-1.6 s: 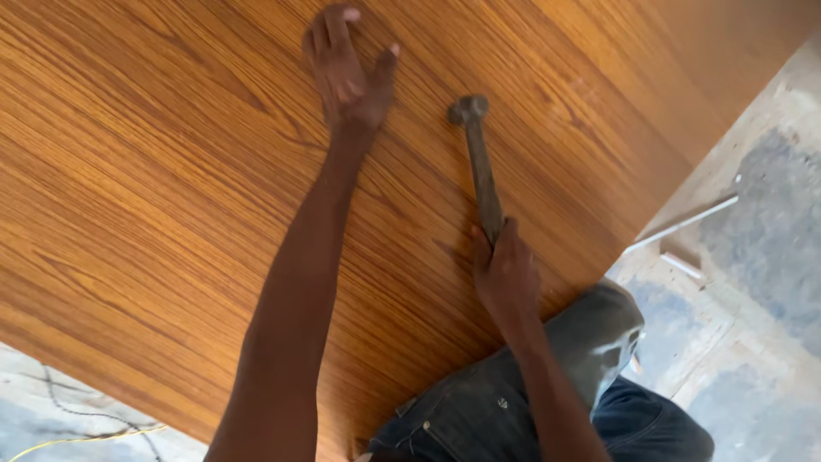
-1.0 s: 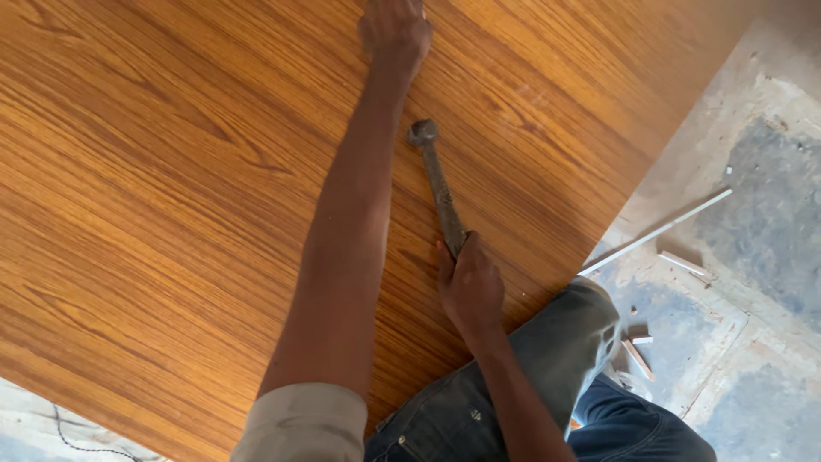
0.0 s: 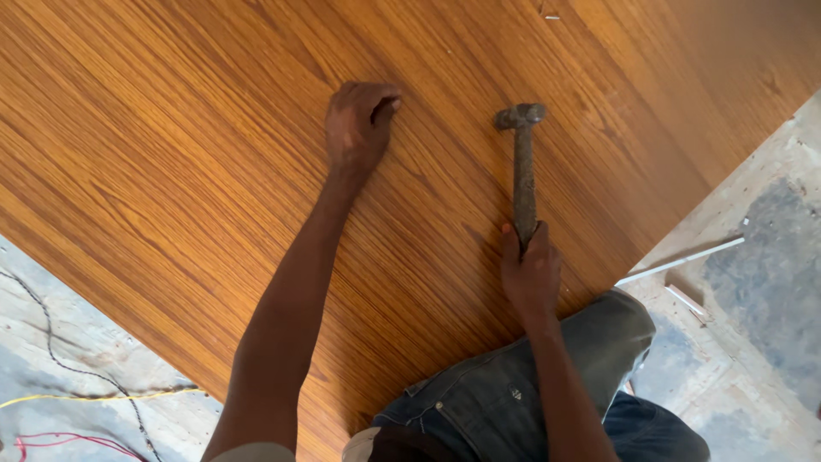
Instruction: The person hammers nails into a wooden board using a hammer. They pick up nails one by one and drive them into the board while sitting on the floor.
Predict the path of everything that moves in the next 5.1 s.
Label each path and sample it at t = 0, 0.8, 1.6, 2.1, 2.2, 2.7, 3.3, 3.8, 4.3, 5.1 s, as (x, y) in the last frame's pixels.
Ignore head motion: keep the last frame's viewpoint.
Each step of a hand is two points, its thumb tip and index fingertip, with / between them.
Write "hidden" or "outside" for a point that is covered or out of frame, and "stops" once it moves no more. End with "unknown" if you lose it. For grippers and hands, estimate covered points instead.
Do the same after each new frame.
ball-peen hammer: (523, 180) (464, 136) (458, 161) (444, 150) (456, 144) (467, 208) (450, 200) (459, 197) (472, 202) (406, 199)
left hand: (394, 100)/(393, 95) (394, 116)/(369, 67) (337, 95)/(338, 67) (347, 104)/(352, 75) (348, 105)/(352, 77) (387, 85)/(381, 60) (492, 40)/(491, 41) (287, 175)/(287, 168) (337, 152)/(335, 148) (343, 156)/(342, 158)
right hand: (507, 229)/(517, 247) (461, 211)/(477, 220) (451, 213)/(468, 212) (452, 211)/(474, 215) (456, 212)/(477, 215) (458, 257)/(483, 254) (446, 255)/(461, 264) (453, 248)/(468, 257) (462, 254)/(474, 267) (412, 262)/(433, 261)

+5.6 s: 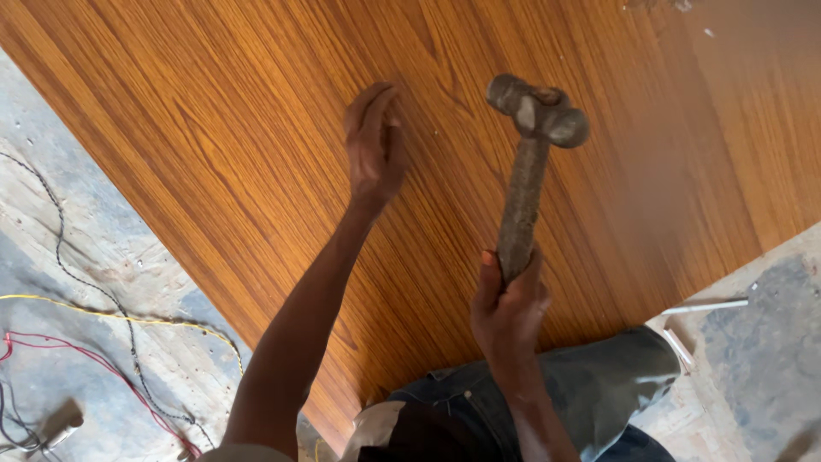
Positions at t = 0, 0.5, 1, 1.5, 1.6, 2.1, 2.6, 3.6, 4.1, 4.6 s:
ball-peen hammer: (525, 193) (473, 180) (507, 210) (487, 186) (507, 205) (542, 228) (557, 253) (597, 253) (515, 247) (502, 242)
small steel nail: hidden hidden hidden hidden hidden hidden hidden hidden (353, 177) (370, 167)
bunch of loose nails: (661, 4) (661, 4) hidden hidden hidden outside (559, 141) stops
left hand: (390, 127)/(396, 93) (380, 122)/(390, 90) (383, 124)/(393, 95) (379, 123)/(391, 86) (406, 119)/(402, 79) (675, 59)/outside (506, 176)/(539, 152) (370, 209)/(376, 203) (350, 173)/(341, 156) (367, 165)/(367, 166)
right hand: (488, 248)/(504, 243) (473, 246)/(490, 258) (483, 251)/(504, 246) (480, 249)/(511, 243) (492, 262)/(518, 257) (512, 268)/(507, 284) (550, 273)/(518, 285) (581, 279)/(552, 286) (506, 287)/(496, 304) (485, 289)/(488, 306)

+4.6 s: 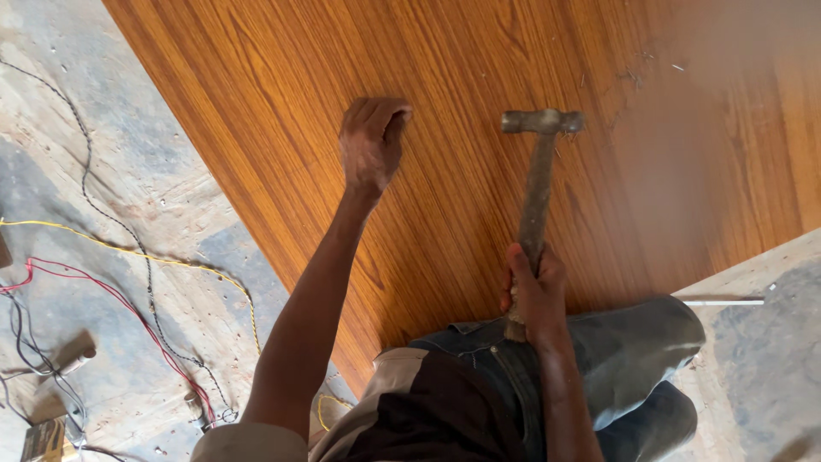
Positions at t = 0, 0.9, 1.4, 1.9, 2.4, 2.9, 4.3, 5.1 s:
ball-peen hammer: (536, 199) (513, 197) (507, 188) (464, 173) (484, 181) (453, 167) (641, 210) (494, 196)
left hand: (405, 109)/(405, 110) (393, 110)/(394, 105) (407, 116)/(408, 116) (408, 116)/(405, 111) (365, 117)/(361, 82) (355, 110)/(349, 81) (506, 118)/(504, 109) (343, 163)/(349, 167)
right hand: (514, 245)/(514, 264) (497, 245)/(499, 262) (492, 241)/(498, 256) (465, 229)/(483, 232) (478, 226)/(500, 217) (470, 217)/(494, 210) (586, 264)/(578, 285) (482, 247)/(486, 268)

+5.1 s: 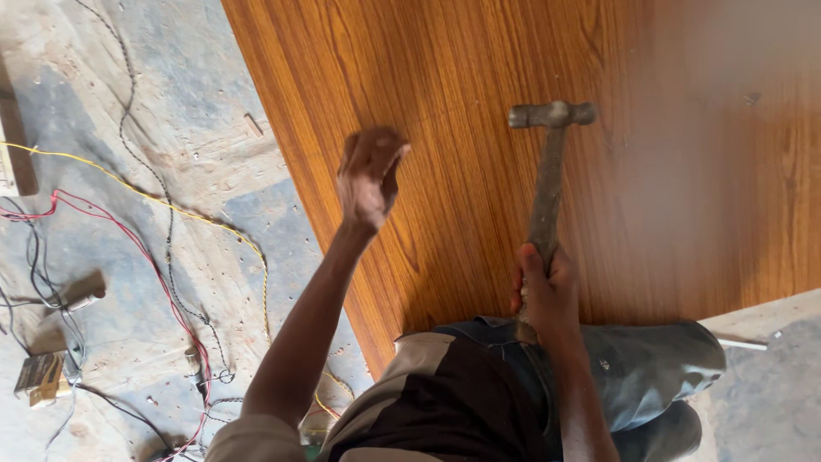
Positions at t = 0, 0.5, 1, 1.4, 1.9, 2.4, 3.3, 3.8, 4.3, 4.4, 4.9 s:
ball-peen hammer: (546, 195) (529, 189) (466, 177) (493, 180) (497, 217) (464, 170) (534, 254) (530, 249) (511, 226) (490, 216) (392, 188)
small steel nail: (407, 148) (408, 126) (409, 127) (408, 129) hidden hidden hidden hidden hidden hidden hidden
left hand: (398, 141)/(403, 146) (404, 127)/(405, 126) (405, 126)/(396, 110) (397, 131)/(380, 97) (353, 120)/(342, 90) (347, 121)/(346, 92) (533, 103)/(533, 95) (549, 145)/(560, 127) (321, 149)/(319, 144) (325, 149)/(322, 144) (331, 146)/(330, 145)
right hand: (526, 244)/(526, 265) (509, 242)/(514, 257) (468, 238)/(487, 239) (481, 241)/(499, 236) (469, 236)/(482, 219) (475, 224)/(496, 221) (519, 283)/(510, 307) (515, 280)/(505, 300) (501, 260)/(498, 286) (479, 258)/(481, 281) (407, 245)/(429, 239)

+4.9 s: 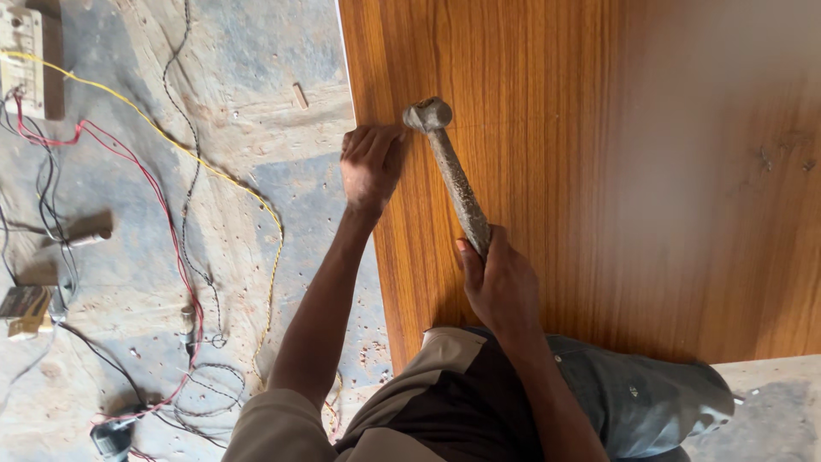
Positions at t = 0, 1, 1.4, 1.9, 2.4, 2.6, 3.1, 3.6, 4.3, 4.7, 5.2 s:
ball-peen hammer: (457, 184) (488, 191) (467, 199) (444, 182) (458, 173) (466, 225) (463, 216) (487, 231) (479, 206) (432, 184) (412, 189)
small steel nail: hidden hidden hidden hidden hidden hidden hidden (365, 150) (357, 122) (362, 139) (365, 145)
left hand: (399, 131)/(398, 130) (324, 134)/(320, 116) (325, 138)/(327, 121) (342, 143)/(351, 130) (356, 144)/(365, 130) (443, 151)/(427, 112) (637, 195)/(632, 189) (369, 155)/(367, 143) (354, 121)/(356, 118) (358, 138)/(353, 137) (361, 145)/(348, 145)
right hand: (461, 242)/(482, 240) (473, 237)/(493, 226) (461, 238)/(479, 227) (462, 230)/(484, 222) (468, 234)/(490, 234) (471, 277)/(481, 295) (474, 274)/(469, 284) (486, 270)/(481, 287) (472, 258)/(484, 268) (439, 243)/(459, 238) (428, 247)/(449, 239)

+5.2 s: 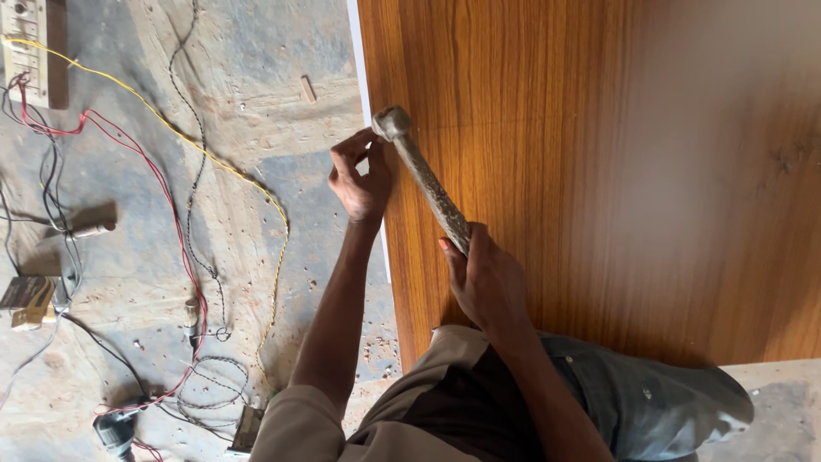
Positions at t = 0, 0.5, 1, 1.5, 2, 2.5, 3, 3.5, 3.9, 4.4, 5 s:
ball-peen hammer: (428, 184) (468, 231) (428, 189) (438, 155) (464, 168) (510, 258) (498, 231) (526, 233) (664, 400) (565, 451) (572, 439)
left hand: (375, 138)/(363, 138) (409, 166)/(366, 136) (424, 176)/(373, 138) (428, 173)/(375, 132) (421, 172)/(367, 129) (471, 135)/(456, 92) (589, 103)/(603, 45) (577, 116)/(594, 54) (565, 93)/(570, 22) (586, 157)/(592, 137) (679, 174)/(690, 169)
right hand: (444, 245)/(466, 236) (454, 253)/(471, 236) (449, 231)/(468, 222) (450, 212)/(473, 206) (474, 222)/(500, 219) (497, 289)/(488, 305) (483, 265)/(476, 279) (514, 304)/(497, 291) (620, 425)/(602, 413) (531, 458)/(525, 432) (535, 436)/(527, 418)

